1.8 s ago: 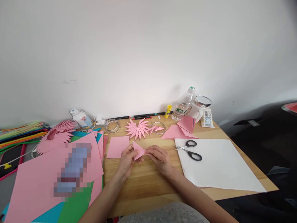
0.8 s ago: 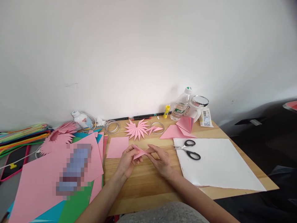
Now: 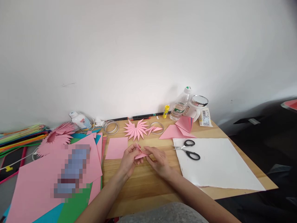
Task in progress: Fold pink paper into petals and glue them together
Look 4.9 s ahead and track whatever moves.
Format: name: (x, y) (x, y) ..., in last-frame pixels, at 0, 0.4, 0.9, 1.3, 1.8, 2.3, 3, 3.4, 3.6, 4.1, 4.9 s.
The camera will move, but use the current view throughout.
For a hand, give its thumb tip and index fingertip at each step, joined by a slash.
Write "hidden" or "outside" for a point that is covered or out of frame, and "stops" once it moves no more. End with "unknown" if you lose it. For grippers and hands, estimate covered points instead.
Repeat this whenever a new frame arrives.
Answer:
left hand: (143, 152)/(141, 150) (143, 154)/(141, 147) (144, 153)/(143, 147) (145, 152)/(145, 146) (148, 154)/(145, 156) (148, 153)/(145, 156) (145, 152)/(141, 150) (146, 154)/(141, 153) (145, 156)/(144, 156) (141, 154)/(142, 158) (142, 155)/(141, 159)
right hand: (148, 155)/(143, 147) (144, 152)/(142, 152) (145, 151)/(145, 155) (146, 151)/(147, 157) (147, 149)/(147, 154) (147, 148)/(147, 155) (144, 151)/(143, 152) (144, 153)/(143, 155) (144, 151)/(144, 153) (142, 155)/(141, 157) (141, 154)/(143, 156)

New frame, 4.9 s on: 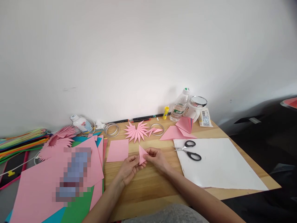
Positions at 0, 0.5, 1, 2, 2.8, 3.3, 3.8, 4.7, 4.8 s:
small folded pink paper petal: (142, 155) (144, 153) (144, 152) (143, 155) (142, 160) (142, 154) (144, 149) (142, 148) (142, 150)
left hand: (143, 157)/(143, 160) (144, 154)/(143, 162) (145, 155)/(145, 161) (145, 156)/(144, 161) (144, 158)/(143, 159) (142, 157)/(143, 161) (146, 155)/(144, 153) (140, 151)/(139, 148) (140, 151)/(139, 148)
right hand: (143, 156)/(144, 157) (144, 153)/(146, 155) (145, 152)/(147, 153) (143, 155)/(145, 156) (142, 157)/(144, 159) (143, 154)/(145, 156) (145, 150)/(147, 152) stops

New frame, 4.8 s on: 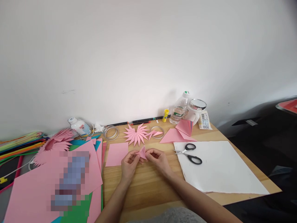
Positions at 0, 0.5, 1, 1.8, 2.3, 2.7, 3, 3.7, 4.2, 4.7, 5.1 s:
left hand: (141, 155)/(140, 152) (141, 155)/(140, 154) (145, 160)/(143, 150) (144, 157)/(143, 148) (145, 160)/(143, 151) (145, 159)/(144, 155) (144, 159)/(143, 156) (145, 159)/(143, 157) (141, 156)/(143, 158) (145, 160)/(145, 160) (143, 158)/(144, 158)

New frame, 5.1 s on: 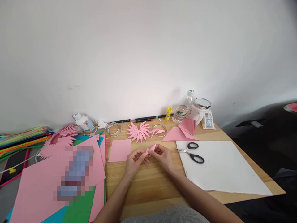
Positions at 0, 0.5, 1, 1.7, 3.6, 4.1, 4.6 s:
small folded pink paper petal: (151, 149) (149, 152) (147, 152) (147, 154) stops

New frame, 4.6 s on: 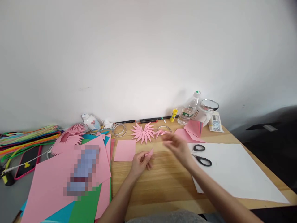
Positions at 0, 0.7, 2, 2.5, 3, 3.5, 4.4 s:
small folded pink paper petal: (150, 154) (151, 153) (152, 156) (153, 153) (156, 157) (152, 154) (151, 151)
black-handled scissors: (197, 155) (197, 155) (197, 155) (197, 155) (197, 155) (196, 154) (172, 154)
left hand: (152, 155)/(153, 159) (151, 155)/(152, 161) (151, 157)/(153, 162) (155, 157)/(154, 158) (157, 160)/(156, 164) (154, 157)/(155, 156) (148, 152)/(150, 160)

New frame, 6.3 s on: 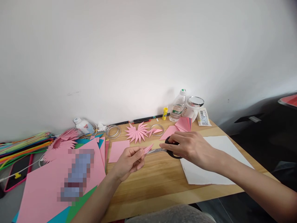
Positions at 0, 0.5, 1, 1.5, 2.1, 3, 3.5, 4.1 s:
small folded pink paper petal: (147, 150) (145, 147) (142, 146) (138, 148) (143, 155) (142, 147) (143, 147) (143, 151)
black-handled scissors: (164, 149) (164, 146) (162, 145) (164, 142) (154, 167) (153, 154) stops
left hand: (145, 150)/(144, 159) (147, 148)/(147, 150) (146, 147)/(145, 151) (142, 149)/(143, 150) (146, 154)/(147, 154) (145, 146)/(145, 147) (147, 148)/(148, 149) (146, 150)/(148, 152)
right hand: (171, 146)/(161, 146) (173, 142)/(162, 144) (170, 141)/(161, 142) (163, 145)/(161, 139) (155, 158)/(150, 163) (152, 164)/(149, 149) (150, 163)/(148, 152) (153, 162)/(149, 152)

